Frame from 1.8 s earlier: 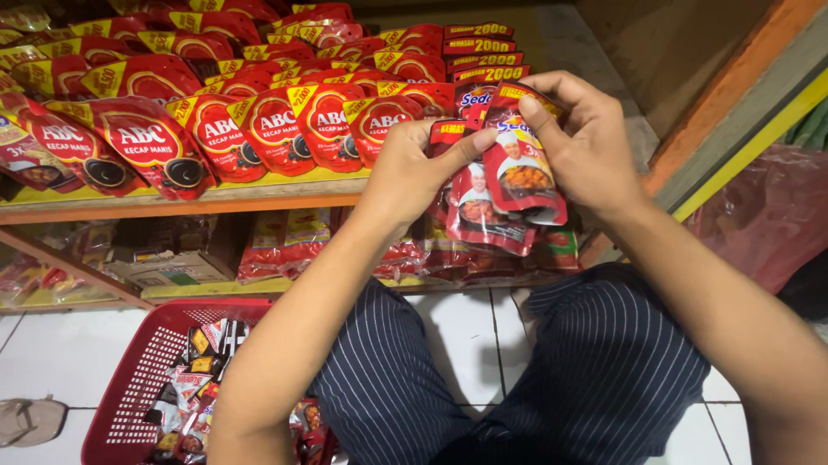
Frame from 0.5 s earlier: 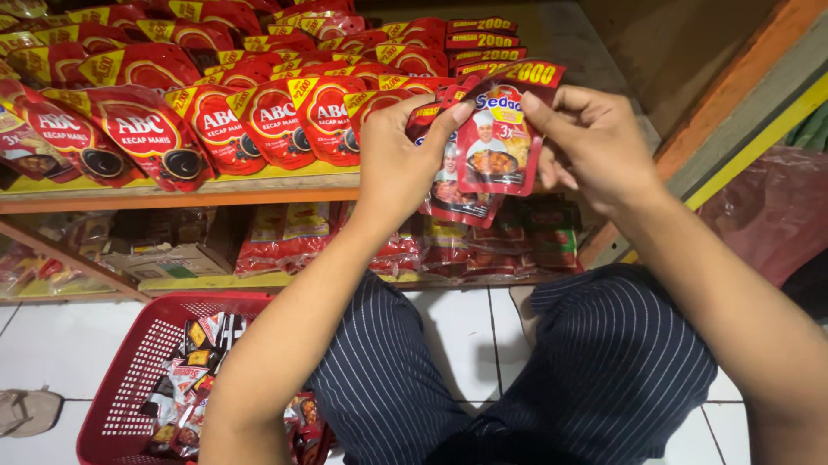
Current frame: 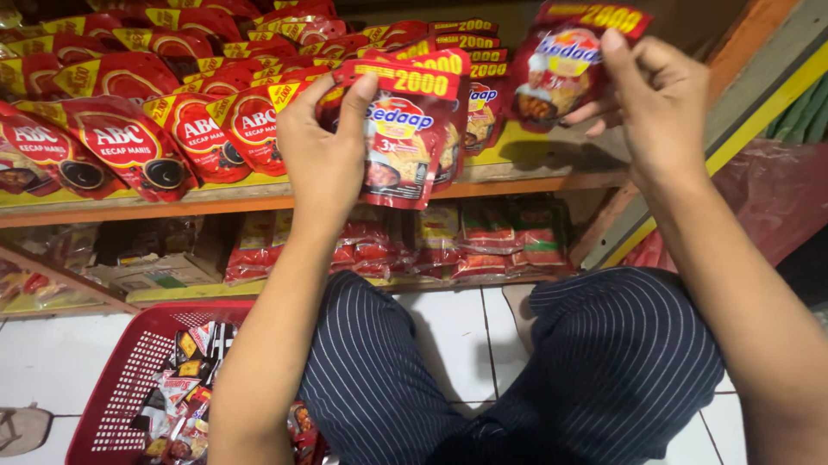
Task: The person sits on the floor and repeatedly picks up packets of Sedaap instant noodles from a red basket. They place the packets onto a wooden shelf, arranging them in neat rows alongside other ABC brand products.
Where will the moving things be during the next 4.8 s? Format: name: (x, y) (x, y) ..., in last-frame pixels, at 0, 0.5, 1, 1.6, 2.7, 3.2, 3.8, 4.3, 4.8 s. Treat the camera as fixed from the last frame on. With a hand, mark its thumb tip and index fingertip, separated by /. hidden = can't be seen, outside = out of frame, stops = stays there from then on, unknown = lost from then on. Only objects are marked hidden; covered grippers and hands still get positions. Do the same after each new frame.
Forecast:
bunch of red Sedaap packets: (404, 129) (401, 179) (435, 211) (442, 203) (436, 164) (432, 183) (439, 172) (424, 161) (389, 160)
red Sedaap packet: (567, 65) (482, 124) (475, 115) (481, 98) (471, 94) (471, 94) (471, 94) hidden hidden
red Sedaap packet: hidden hidden hidden hidden hidden (444, 136) (455, 117) (470, 103) (471, 127)
left hand: (370, 77)/(369, 95) (385, 127)/(376, 130) (434, 170)/(421, 160) (436, 160)/(415, 160) (413, 116)/(415, 116) (416, 135)/(419, 135) (415, 129)/(415, 138) (398, 118)/(397, 116) (354, 112)/(359, 117)
right hand: (611, 39)/(596, 70) (498, 120)/(507, 121) (466, 143)/(513, 102) (471, 121)/(515, 89) (484, 141)/(475, 138) (486, 151)/(477, 150) (493, 129)/(490, 139) (526, 89)/(520, 97) (488, 134)/(503, 114)

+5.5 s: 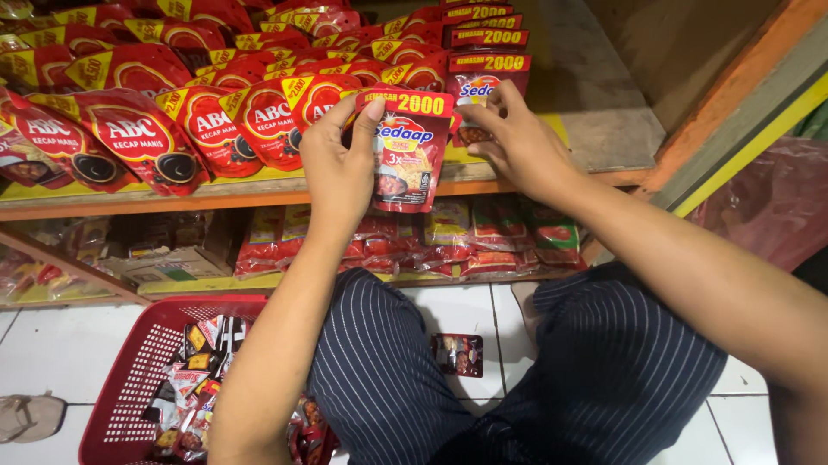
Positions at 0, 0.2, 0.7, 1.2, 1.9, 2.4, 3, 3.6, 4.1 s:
bunch of red Sedaap packets: (406, 150) (409, 152) (405, 148) (447, 154) (433, 178) (425, 176) (411, 167) (414, 181) (404, 137)
red Sedaap packet: (484, 93) (482, 81) (470, 68) (476, 66) stops
red Sedaap packet: hidden hidden hidden (442, 153) (478, 139) (469, 133) (425, 94) (452, 134) (491, 113)
left hand: (379, 103)/(383, 103) (382, 103)/(386, 104) (381, 103)/(387, 100) (433, 107)/(437, 104) (444, 117)/(445, 107) (428, 118)/(422, 117) (384, 97)/(393, 97) (418, 110)/(411, 103) (376, 94)/(369, 90)
right hand: (471, 152)/(465, 114) (467, 141)/(462, 101) (467, 135)/(472, 83) (491, 136)/(498, 99) (511, 89)/(504, 86) (500, 86)/(494, 89) (474, 160)/(470, 145) (496, 120)/(488, 119) (518, 85)/(514, 89)

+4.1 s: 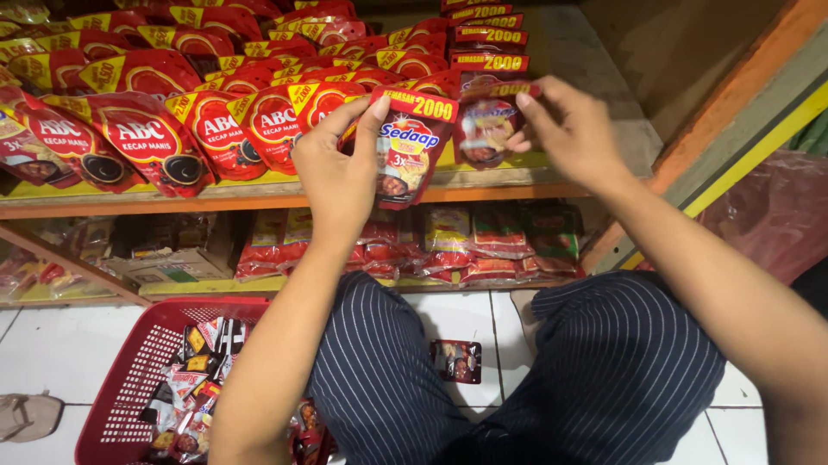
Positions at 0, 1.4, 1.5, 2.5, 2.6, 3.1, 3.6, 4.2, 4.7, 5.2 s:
bunch of red Sedaap packets: (408, 146) (415, 158) (417, 160) (413, 162) (406, 161) (392, 158) (389, 163) (399, 165) (409, 165) (435, 169)
red Sedaap packet: (493, 124) (477, 81) (475, 77) (482, 66) (482, 66) (482, 66) (482, 66) hidden hidden hidden
red Sedaap packet: (409, 145) (419, 158) (419, 158) (478, 150) (494, 123) (498, 119) (491, 116) (481, 86) (480, 75) (483, 81)
left hand: (381, 105)/(374, 100) (398, 115)/(395, 111) (399, 116)/(397, 111) (413, 113)/(414, 105) (394, 111)/(397, 104) (378, 107)/(382, 107) (382, 113)/(381, 109) (394, 116)/(395, 114) (406, 114)/(406, 112) (434, 124)/(438, 118)
right hand: (519, 97)/(514, 101) (475, 135)/(468, 106) (475, 133)/(465, 101) (510, 110)/(517, 110) (532, 89)/(535, 86) (510, 122)/(539, 73) (487, 157)/(479, 128) (485, 141)/(469, 107) (473, 129)/(463, 91) (489, 136)/(478, 107)

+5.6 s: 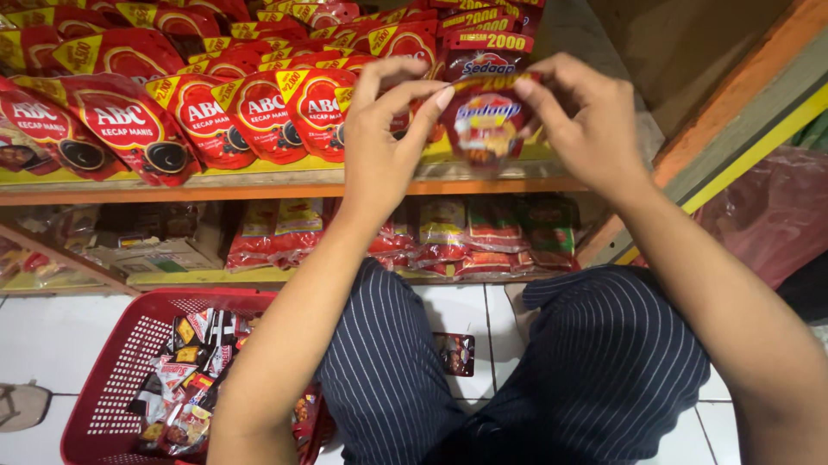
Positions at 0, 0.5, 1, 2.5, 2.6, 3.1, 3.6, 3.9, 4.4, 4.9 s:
red Sedaap packet: (489, 119) (475, 98) (468, 87) hidden hidden hidden hidden hidden hidden hidden
bunch of red Sedaap packets: hidden hidden hidden hidden (232, 387) (280, 360) (278, 360) (275, 363) (279, 368) (288, 358)
left hand: (446, 101)/(441, 85) (409, 132)/(417, 93) (405, 136)/(430, 101) (241, 330)/(213, 302) (207, 348)/(183, 330) (255, 364)/(261, 339) (225, 356)/(232, 341) (223, 364)/(218, 348) (219, 351)/(221, 345) (267, 368)/(264, 336)
right hand: (521, 84)/(521, 83) (487, 116)/(526, 47) (457, 142)/(456, 103) (284, 331)/(241, 284) (253, 351)/(189, 316) (308, 363)/(267, 337) (308, 381)/(291, 353) (309, 386)/(288, 370) (324, 388)/(296, 357) (307, 372)/(288, 351)

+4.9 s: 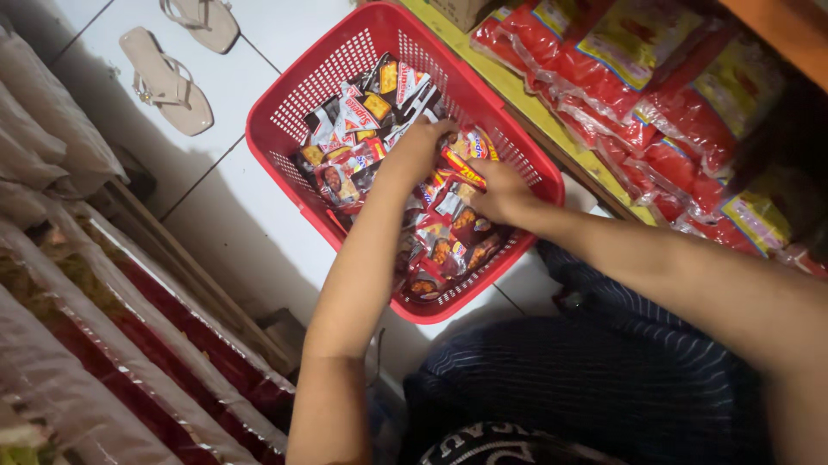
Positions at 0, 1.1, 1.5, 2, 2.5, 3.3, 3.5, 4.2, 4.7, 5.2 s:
bunch of red Sedaap packets: (459, 168) (458, 185) (481, 167) hidden hidden hidden hidden hidden hidden outside
left hand: (434, 159)/(454, 128) (456, 147)/(445, 135) (466, 125)/(467, 123) outside unknown
right hand: (466, 195)/(464, 162) (480, 210)/(456, 206) (498, 156)/(487, 131) outside unknown

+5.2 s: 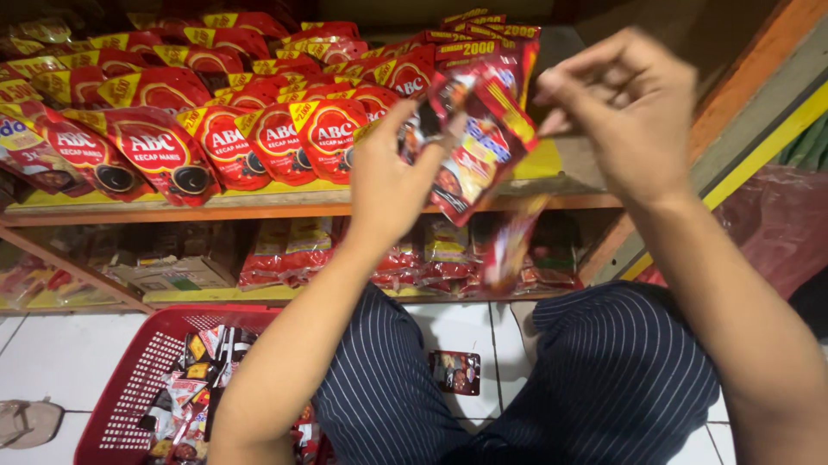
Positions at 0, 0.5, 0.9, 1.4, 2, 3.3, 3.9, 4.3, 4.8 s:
bunch of red Sedaap packets: (463, 129) (415, 136) (428, 118) (407, 102) (396, 94) (400, 129) (392, 99) (374, 96) (381, 96)
red Sedaap packet: (511, 245) (483, 337) stops
red Sedaap packet: (479, 152) (444, 142) (463, 127) (498, 105) (540, 83) (443, 71) (519, 81) (480, 134) (478, 121)
left hand: (454, 137)/(433, 125) (410, 113)/(397, 99) (424, 103)/(416, 89) (393, 90)/(399, 79) (380, 84)/(378, 99) (402, 101)/(403, 95) (375, 96)/(367, 91) (339, 80)/(349, 78) (347, 82)/(357, 78)
right hand: (552, 79)/(565, 74) (533, 115)/(526, 103) (499, 118)/(506, 102) (530, 69)/(525, 67) (588, 56)/(579, 76) (470, 146)/(477, 55) (548, 76)/(529, 82) (478, 162)/(504, 132) (460, 146)/(509, 112)

